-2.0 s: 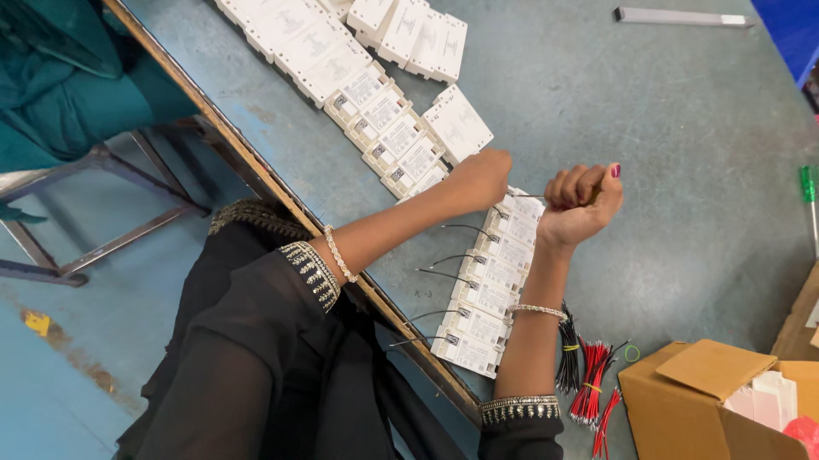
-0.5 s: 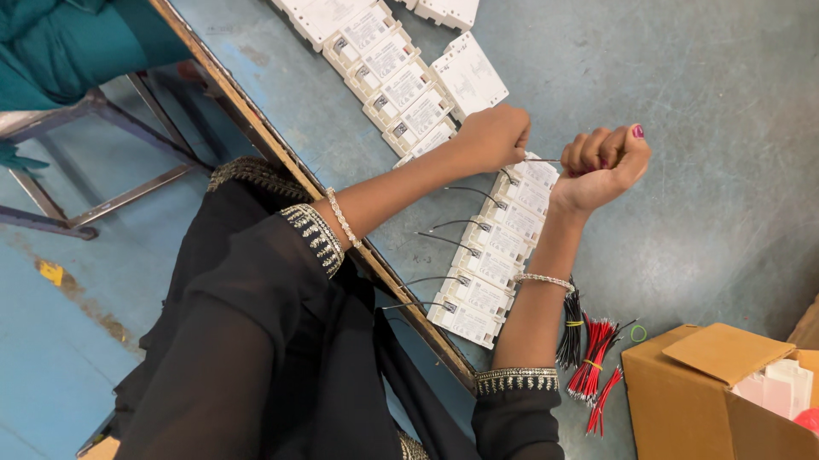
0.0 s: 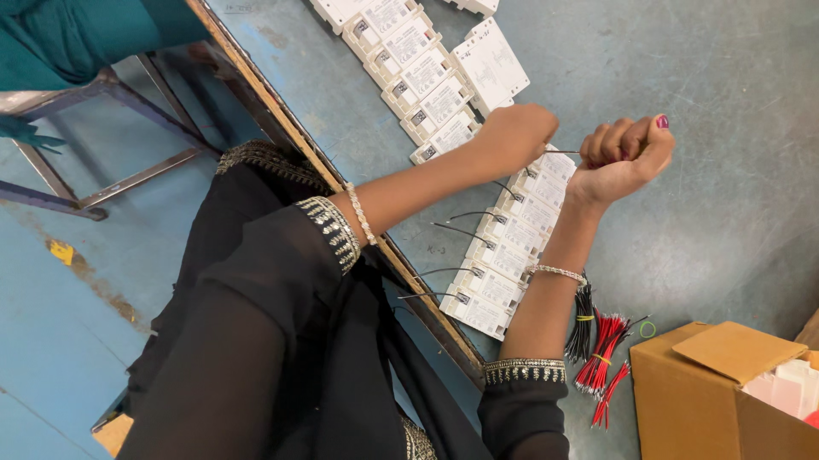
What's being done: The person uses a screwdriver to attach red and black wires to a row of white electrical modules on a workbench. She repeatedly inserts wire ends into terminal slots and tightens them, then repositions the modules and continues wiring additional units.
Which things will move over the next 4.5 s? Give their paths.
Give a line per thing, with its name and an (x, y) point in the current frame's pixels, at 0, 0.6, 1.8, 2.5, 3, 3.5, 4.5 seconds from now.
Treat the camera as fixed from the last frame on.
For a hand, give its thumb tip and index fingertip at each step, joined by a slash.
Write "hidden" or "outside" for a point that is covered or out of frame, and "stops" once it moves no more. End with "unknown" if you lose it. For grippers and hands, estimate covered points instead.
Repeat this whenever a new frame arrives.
yellow-handled screwdriver: (586, 153) (592, 158) (639, 377) (653, 360) (575, 330) (583, 370) (543, 335)
small bunch of red wires: (610, 394) (610, 394) (632, 362) (627, 340) (543, 298) (518, 337) (441, 279)
short black wire: (527, 170) (530, 171) (507, 116) stops
left hand: (538, 138)/(540, 138) (533, 144)/(533, 139) (527, 110)/(537, 109) (622, 343)/(641, 331) (546, 275)/(570, 291) (524, 317)/(522, 340) (448, 279)/(441, 265)
right hand: (662, 124)/(635, 162) (672, 136)/(644, 169) (618, 371)/(620, 381) (628, 344)/(616, 339) (545, 311)/(543, 303) (538, 331)/(544, 309) (652, 342)/(584, 356)

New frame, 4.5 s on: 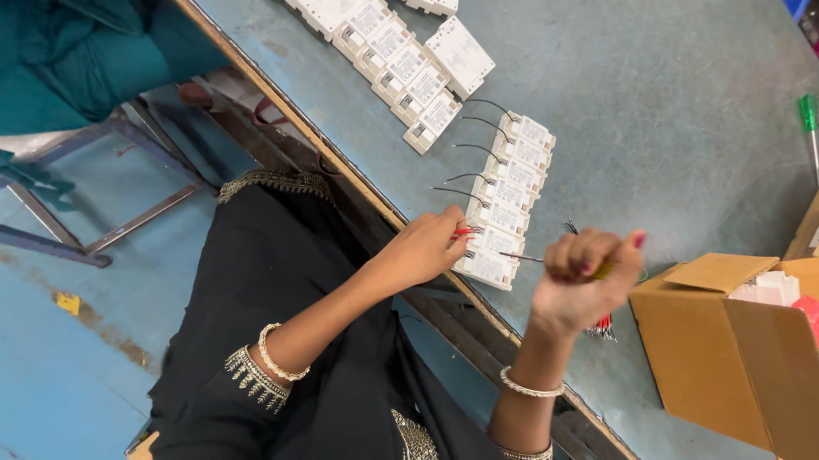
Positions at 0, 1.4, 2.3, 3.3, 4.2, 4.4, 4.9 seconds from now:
yellow-handled screwdriver: (555, 263) (511, 263) (520, 251) (522, 230) (532, 218) (529, 209) (531, 208)
small bunch of red wires: (461, 233) (466, 244) (486, 189) (474, 212) (481, 178) (492, 185) (482, 188)
left hand: (464, 239)/(455, 228) (463, 254)/(455, 251) (478, 196)/(480, 194) (473, 229)/(467, 222) (477, 181)/(469, 187) (497, 189)/(491, 176) (482, 204)/(474, 197)
right hand: (645, 245)/(593, 274) (551, 238)/(538, 272) (578, 223)/(558, 258) (561, 195)/(552, 230) (587, 183)/(570, 221) (583, 170)/(567, 208) (573, 167)/(563, 207)

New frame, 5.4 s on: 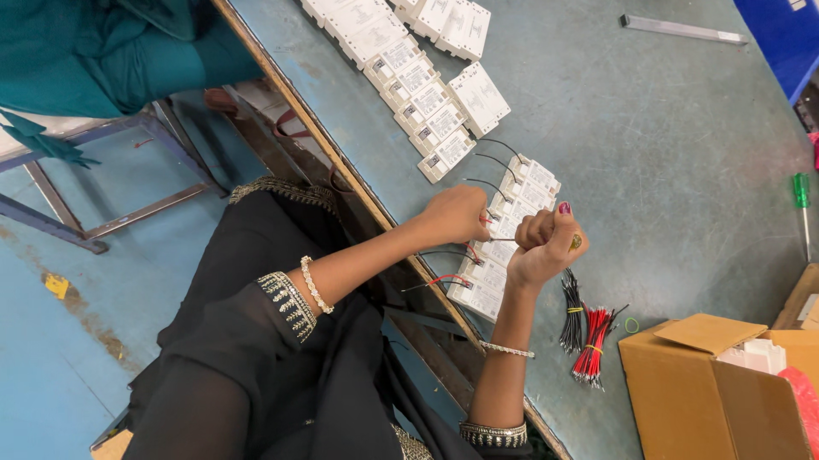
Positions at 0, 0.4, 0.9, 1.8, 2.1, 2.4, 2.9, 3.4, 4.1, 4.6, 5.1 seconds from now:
yellow-handled screwdriver: (527, 240) (526, 238) (533, 243) (530, 246) (529, 245) (528, 244) (531, 244) (540, 214) (537, 213) (538, 213) (543, 219)
small bunch of red wires: (485, 218) (487, 218) (483, 220) (480, 220) (483, 223) (493, 218) (489, 220) (509, 191) (496, 197) (497, 209) (506, 208)
left hand: (483, 234)/(474, 221) (482, 231)/(478, 222) (489, 228)/(481, 223) (481, 230)/(474, 222) (481, 230)/(475, 225) (483, 230)/(475, 229) (487, 227)/(479, 234) (500, 195)/(501, 188) (492, 209)/(484, 202) (490, 213)/(487, 209) (499, 220)/(496, 217)
right hand: (568, 208)/(554, 245) (565, 208)/(551, 241) (574, 215)/(559, 250) (571, 217)/(557, 253) (570, 217)/(557, 252) (569, 217)/(557, 253) (575, 213)/(562, 249) (583, 176)/(572, 213) (574, 177)/(566, 213) stops

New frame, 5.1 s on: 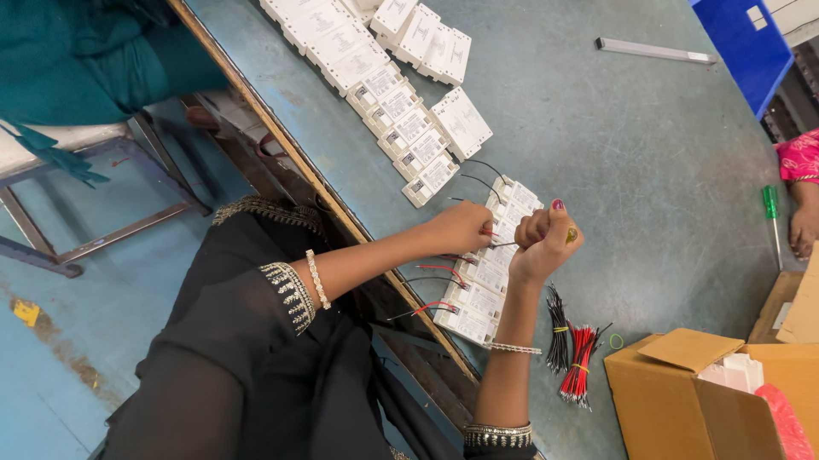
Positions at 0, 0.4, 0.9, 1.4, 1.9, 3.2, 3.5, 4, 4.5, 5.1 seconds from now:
yellow-handled screwdriver: (527, 241) (539, 227) (537, 214) (535, 216) (542, 215) (637, 359) (623, 346) (621, 354) (610, 351) (601, 348)
small bunch of red wires: (491, 227) (497, 190) (497, 200) (496, 200) hidden hidden hidden hidden hidden hidden
banded bundle of red wires: (580, 364) (580, 364) (580, 364) (580, 364) (580, 364) (611, 337) (602, 324) (601, 333) (629, 336) (564, 337)
left hand: (484, 240)/(482, 236) (488, 190)/(485, 193) (486, 210)/(483, 206) (485, 207)/(483, 198) (493, 212)/(490, 201) (623, 316)/(617, 309) (626, 313)/(620, 304) (624, 305)/(619, 310) (648, 286)/(653, 287) (542, 151)/(541, 164)
right hand: (559, 204)/(552, 238) (584, 193)/(573, 228) (573, 177)/(564, 213) (572, 180)/(564, 214) (573, 179)/(566, 209) (606, 334)/(612, 344) (595, 321)/(601, 339) (614, 335)/(597, 320) (632, 339)/(620, 316) (589, 324)/(592, 354)

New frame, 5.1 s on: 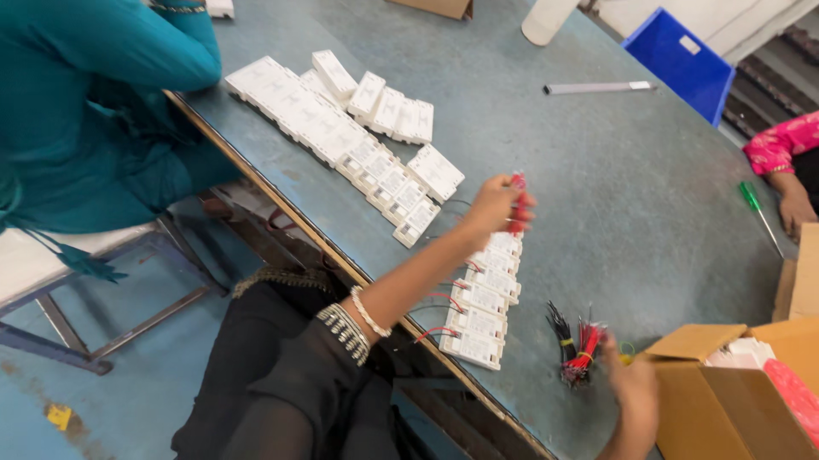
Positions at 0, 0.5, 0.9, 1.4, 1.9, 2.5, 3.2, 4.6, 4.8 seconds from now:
yellow-handled screwdriver: (624, 360) (564, 218) (542, 211) (535, 216) (530, 216) (528, 218) (534, 220) (537, 216) (544, 215)
banded bundle of red wires: (585, 354) (597, 369) stops
small bunch of red wires: (517, 204) (511, 192) (505, 216) (490, 214) (489, 214) (492, 219) (496, 220) (492, 214) (490, 198)
left hand: (519, 183)/(521, 194) (509, 203)/(500, 201) (497, 220)/(494, 220) (493, 227)/(492, 220) (488, 227)/(480, 226) (490, 233)/(481, 225) (491, 236)/(486, 225) (492, 230)/(480, 222) (497, 215)/(484, 217)
right hand: (607, 337)/(618, 369) (614, 180)/(577, 195) (595, 174)/(563, 191) (582, 181)/(552, 201) (570, 180)/(544, 204) (564, 181)/(541, 208) (567, 183)/(549, 210) (568, 182)/(549, 206) (564, 177)/(554, 200)

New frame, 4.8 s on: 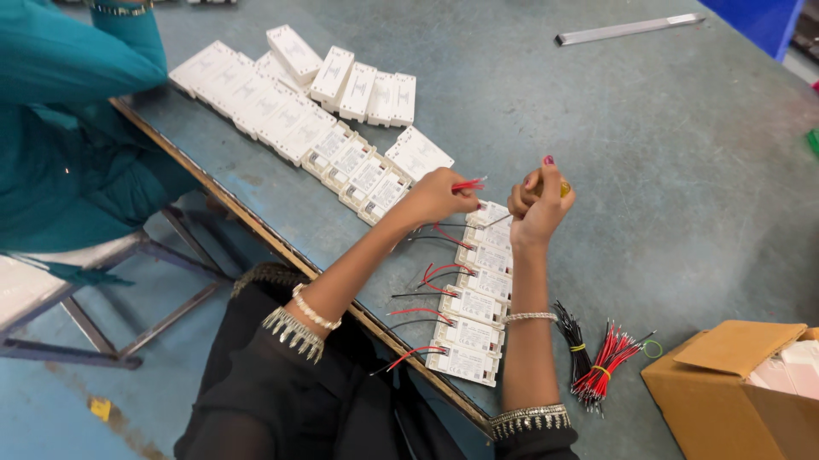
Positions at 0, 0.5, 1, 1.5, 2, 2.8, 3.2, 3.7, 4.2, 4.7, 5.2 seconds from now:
yellow-handled screwdriver: (525, 207) (548, 213) (565, 194) (532, 210) (521, 210) (518, 212) (522, 216) (573, 200) (508, 206) (500, 202) (487, 204)
small bunch of red wires: (467, 187) (470, 174) (470, 186) (479, 212) (485, 211) (491, 214) (478, 209) (475, 187) (475, 155) (476, 148) (457, 153)
left hand: (474, 206)/(462, 208) (482, 193)/(478, 193) (471, 203)/(466, 197) (478, 222)/(472, 215) (476, 220)/(471, 210) (475, 224)/(476, 216) (480, 224)/(469, 216) (483, 201)/(479, 206) (480, 150)/(489, 162) (479, 150)/(489, 154) (463, 151)/(479, 152)
right hand: (548, 159)/(536, 188) (509, 198)/(501, 201) (542, 169)/(528, 183) (570, 169)/(555, 208) (555, 171)/(543, 206) (552, 172)/(542, 207) (557, 178)/(545, 213) (547, 178)/(543, 188) (486, 195)/(478, 213) (477, 190)/(480, 172) (471, 197)/(469, 199)

